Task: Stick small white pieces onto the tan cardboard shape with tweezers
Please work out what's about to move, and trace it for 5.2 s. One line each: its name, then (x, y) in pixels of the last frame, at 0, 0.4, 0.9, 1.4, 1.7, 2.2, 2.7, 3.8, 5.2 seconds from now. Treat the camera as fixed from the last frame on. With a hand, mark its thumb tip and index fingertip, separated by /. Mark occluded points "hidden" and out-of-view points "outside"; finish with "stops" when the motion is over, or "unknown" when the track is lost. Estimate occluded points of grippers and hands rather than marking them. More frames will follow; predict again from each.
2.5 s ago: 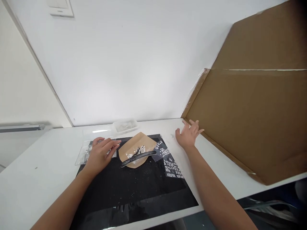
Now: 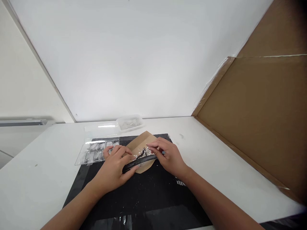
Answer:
black curved nail file: (139, 161) (140, 162) (140, 165) (140, 162) (136, 150) (137, 149) (138, 149) (133, 147) (134, 149)
left hand: (135, 166)/(135, 160) (137, 175)/(136, 165) (134, 172)/(134, 170) (127, 163)/(132, 162) (123, 154)/(124, 154) (128, 154)/(125, 155) (129, 156)/(127, 156) (125, 152)/(122, 151) (126, 154)/(124, 153)
right hand: (151, 148)/(147, 146) (149, 153)/(148, 155) (149, 152)/(149, 152) (148, 154)/(147, 154) (151, 148)/(149, 148) (151, 145)/(153, 150) (151, 145)/(153, 149) (137, 184)/(141, 190) (147, 192)/(149, 197)

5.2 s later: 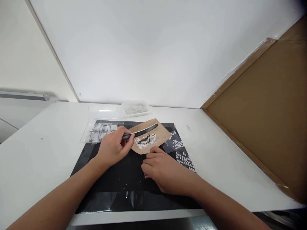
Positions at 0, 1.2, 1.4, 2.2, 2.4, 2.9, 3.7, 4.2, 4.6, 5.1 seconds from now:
black curved nail file: (141, 133) (142, 133) (141, 134) (143, 135) (144, 136) (146, 137) (146, 139) (147, 136) (151, 139) (150, 135)
left hand: (133, 136)/(129, 135) (133, 137)/(131, 135) (133, 137)/(130, 135) (134, 138)/(131, 136) (136, 139)/(133, 136) (137, 143)/(135, 139) (138, 145)/(136, 143) (139, 143)/(138, 141) (139, 144)/(139, 143) (137, 142)/(136, 140)
right hand: (150, 173)/(152, 178) (141, 168)/(145, 169) (147, 168)/(146, 171) (154, 139)/(156, 142) (160, 131)/(161, 134) (157, 133)/(159, 138) (153, 135)/(155, 139) (152, 138)/(153, 142) (148, 140)/(150, 144) (153, 138)/(155, 142)

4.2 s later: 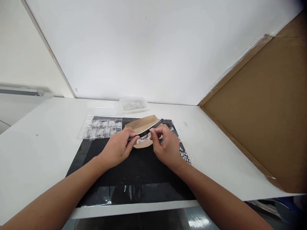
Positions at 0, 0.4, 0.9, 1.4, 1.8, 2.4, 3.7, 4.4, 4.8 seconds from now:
black curved nail file: (146, 132) (149, 135) (148, 131) (148, 134) (148, 133) (145, 133) (140, 131) stops
left hand: (137, 138)/(136, 137) (138, 140)/(138, 139) (136, 138)/(135, 136) (138, 139)/(137, 137) (137, 139)/(137, 136) (135, 137)/(134, 133) (131, 134)/(131, 132) stops
right hand: (150, 134)/(151, 137) (146, 136)/(148, 140) (151, 134)/(153, 138) (153, 133)/(154, 135) (147, 136)/(149, 139) (164, 123)/(165, 126) (217, 120)/(215, 119) (205, 112)/(204, 109) (200, 109)/(205, 104)

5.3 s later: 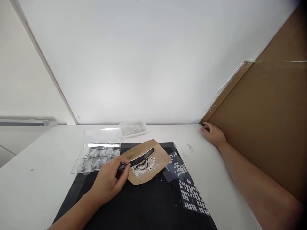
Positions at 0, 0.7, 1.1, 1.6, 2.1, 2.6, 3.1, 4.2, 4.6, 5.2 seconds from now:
black curved nail file: (138, 160) (140, 166) (143, 167) (145, 168) (147, 165) (144, 170) (143, 165) (144, 168) (138, 162) (139, 165)
left hand: (128, 167)/(128, 164) (134, 175)/(136, 167) (135, 179)/(138, 174) (135, 179)/(137, 172) (136, 181)/(140, 172) (136, 179)/(135, 174) (133, 169)/(130, 181) (135, 175)/(133, 183) (129, 169)/(128, 176) (130, 171)/(128, 176)
right hand: (202, 128)/(202, 123) (151, 159)/(156, 165) (156, 161)/(160, 167) (152, 170)/(153, 176) (153, 169)/(155, 175) (155, 170)/(157, 174) (157, 163)/(161, 169) (162, 156)/(165, 162) (147, 190)/(148, 192) (148, 205)/(154, 211)

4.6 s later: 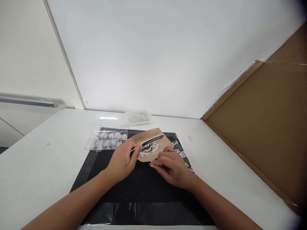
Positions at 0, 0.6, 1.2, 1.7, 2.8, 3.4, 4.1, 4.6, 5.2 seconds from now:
black curved nail file: (147, 142) (148, 145) (148, 146) (149, 147) (148, 148) (148, 147) (148, 149) (150, 149) (151, 147)
right hand: (153, 165)/(154, 167) (153, 177)/(158, 181) (157, 181)/(158, 185) (158, 182)/(160, 186) (157, 179)/(158, 181) (155, 168)/(156, 170) (160, 153)/(162, 155) (159, 153)/(159, 154) (159, 149)/(160, 152)

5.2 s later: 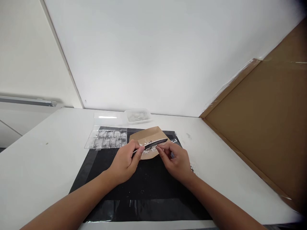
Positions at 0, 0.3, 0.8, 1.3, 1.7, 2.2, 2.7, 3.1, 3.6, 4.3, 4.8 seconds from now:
left hand: (142, 148)/(140, 155) (143, 150)/(141, 156) (144, 154)/(144, 156) (145, 155)/(144, 157) (143, 152)/(143, 153) (143, 151)/(142, 158) (145, 154)/(143, 161) (146, 155)/(144, 161) stops
right hand: (159, 147)/(159, 150) (168, 140)/(169, 144) (164, 142)/(166, 147) (168, 140)/(169, 145) (164, 146)/(164, 147) (162, 144)/(163, 147) (164, 142)/(165, 147) (164, 142)/(166, 147) (162, 146)/(163, 150) (162, 146)/(164, 151) (159, 147)/(160, 151)

